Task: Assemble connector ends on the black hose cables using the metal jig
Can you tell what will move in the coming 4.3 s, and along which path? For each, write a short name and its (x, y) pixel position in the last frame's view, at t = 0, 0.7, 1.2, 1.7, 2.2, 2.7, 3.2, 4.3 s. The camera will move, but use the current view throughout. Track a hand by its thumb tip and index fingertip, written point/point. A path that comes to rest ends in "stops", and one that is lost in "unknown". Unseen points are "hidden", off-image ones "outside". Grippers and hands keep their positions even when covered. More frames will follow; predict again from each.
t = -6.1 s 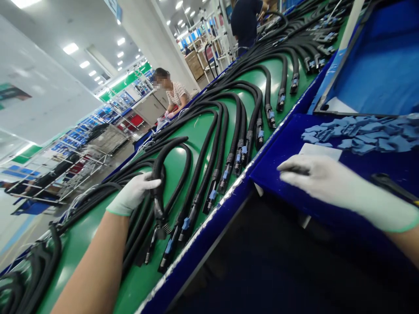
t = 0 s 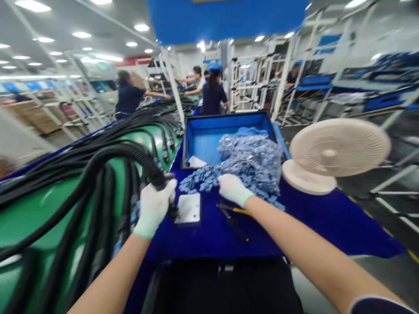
black corrugated hose with connector: (98, 159) (105, 166) (86, 188) (60, 217) (20, 261) hidden hidden hidden
black corrugated hose with connector: hidden hidden hidden hidden outside (21, 292) (200, 262) outside
yellow and black handled pliers: (234, 215) (234, 215) (234, 215) (234, 215) (234, 215) (234, 215) (225, 214) (202, 237)
small blue plastic clip: hidden (185, 205) (143, 267) outside hidden hidden hidden hidden
right hand: (222, 188)/(222, 187) (189, 211)/(186, 208) (173, 216)/(180, 213) (178, 217)/(179, 214) (149, 280)/(147, 256) (195, 311)/(189, 290) (237, 229)/(237, 221) (210, 248)/(196, 243)

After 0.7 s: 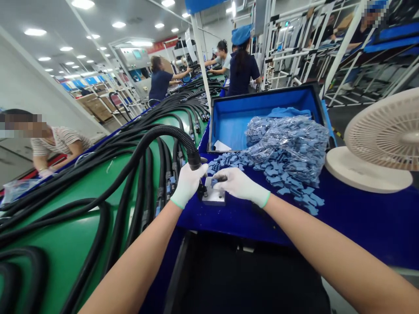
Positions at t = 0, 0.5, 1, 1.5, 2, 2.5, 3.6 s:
black corrugated hose with connector: (145, 141) (133, 158) (119, 178) (100, 204) hidden hidden hidden
black corrugated hose with connector: hidden hidden hidden (34, 226) (103, 224) (227, 233) (86, 237)
yellow and black handled pliers: (261, 201) (261, 201) (261, 201) (261, 201) (261, 201) (251, 196) (228, 213)
small blue plastic clip: (213, 181) (180, 226) (122, 303) outside hidden hidden hidden
right hand: (217, 187)/(214, 184) (202, 190)/(208, 188) (206, 192)/(206, 190) (185, 236)/(181, 218) (224, 270)/(218, 252) (264, 211)/(265, 204) (237, 223)/(223, 217)

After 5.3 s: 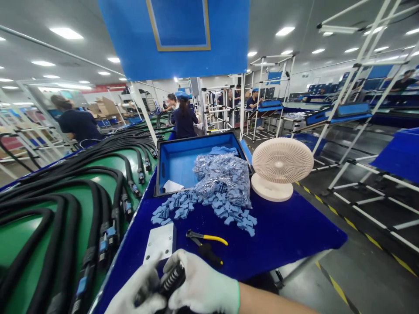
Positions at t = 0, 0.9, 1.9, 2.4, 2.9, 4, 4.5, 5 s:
black corrugated hose with connector: (167, 284) hidden (28, 217) (26, 223) hidden outside outside hidden
small blue plastic clip: hidden hidden (170, 228) (152, 236) hidden hidden hidden hidden
right hand: outside/(167, 274) (182, 221)/(184, 215) (166, 236)/(163, 233) (139, 253)/(155, 247) (147, 255)/(151, 250) (152, 258)/(153, 247) (147, 263)/(150, 256) unknown

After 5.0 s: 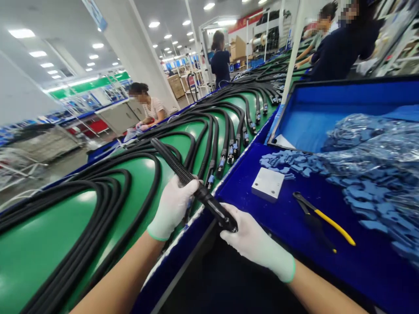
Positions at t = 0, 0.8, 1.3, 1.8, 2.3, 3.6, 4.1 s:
black corrugated hose with connector: (160, 149) (174, 156) (180, 149) (185, 152) (193, 152) (195, 157) (208, 144)
yellow and black handled pliers: (318, 221) (317, 205) (274, 196) (275, 203) (281, 211) (319, 216) (319, 216)
left hand: (196, 181)/(193, 176) (256, 190)/(256, 182) (263, 185)/(261, 181) (273, 183)/(271, 170) (292, 189)/(297, 178) (280, 217)/(291, 184) (238, 174)/(240, 172)

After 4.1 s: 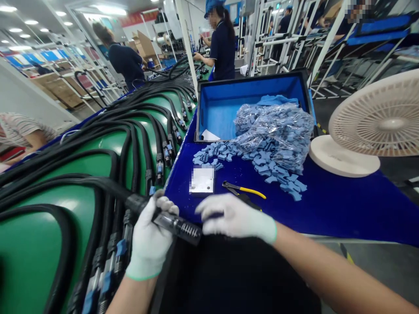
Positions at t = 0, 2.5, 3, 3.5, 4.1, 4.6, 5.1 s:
black corrugated hose with connector: hidden outside (80, 206) (87, 188) (69, 200) (57, 204) (58, 203)
yellow and black handled pliers: (242, 193) (242, 193) (242, 193) (242, 193) (242, 193) (242, 200) (203, 213)
left hand: (157, 199)/(162, 194) outside (104, 231)/(92, 214) (151, 229)/(156, 207) (191, 249)/(197, 246) (184, 213)/(187, 204) (182, 208)/(185, 198)
right hand: (204, 229)/(203, 218) (178, 206)/(179, 199) (172, 293)/(150, 256) (204, 244)/(191, 229) (212, 251)/(208, 246) (236, 200)/(240, 200) (212, 232)/(199, 227)

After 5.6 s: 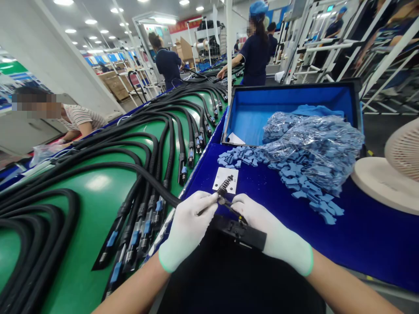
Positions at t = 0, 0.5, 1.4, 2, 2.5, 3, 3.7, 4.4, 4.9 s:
black corrugated hose with connector: (134, 168) (151, 164) (151, 174) (126, 187) (127, 189) (127, 188) (146, 146) (171, 114) (163, 117)
yellow and black handled pliers: (236, 213) (236, 205) (283, 203) (283, 203) (283, 203) (283, 203) (283, 203) (283, 203) hidden
small blue plastic clip: hidden hidden hidden hidden hidden hidden (253, 166) (243, 165) (217, 169)
left hand: (215, 201)/(219, 198) (226, 187)/(230, 182) (235, 210)/(245, 203) (241, 215)/(248, 212) (245, 217)/(251, 213) (243, 224)/(244, 188) (193, 174)/(193, 172) (225, 151)/(222, 150) (224, 153)/(222, 150)
right hand: (237, 224)/(231, 218) (236, 217)/(238, 212) (247, 217)/(248, 198) (243, 234)/(243, 208) (249, 231)/(251, 210) (249, 238)/(250, 215) (249, 172)/(251, 169) (241, 171)/(241, 168) (215, 176)/(223, 177)

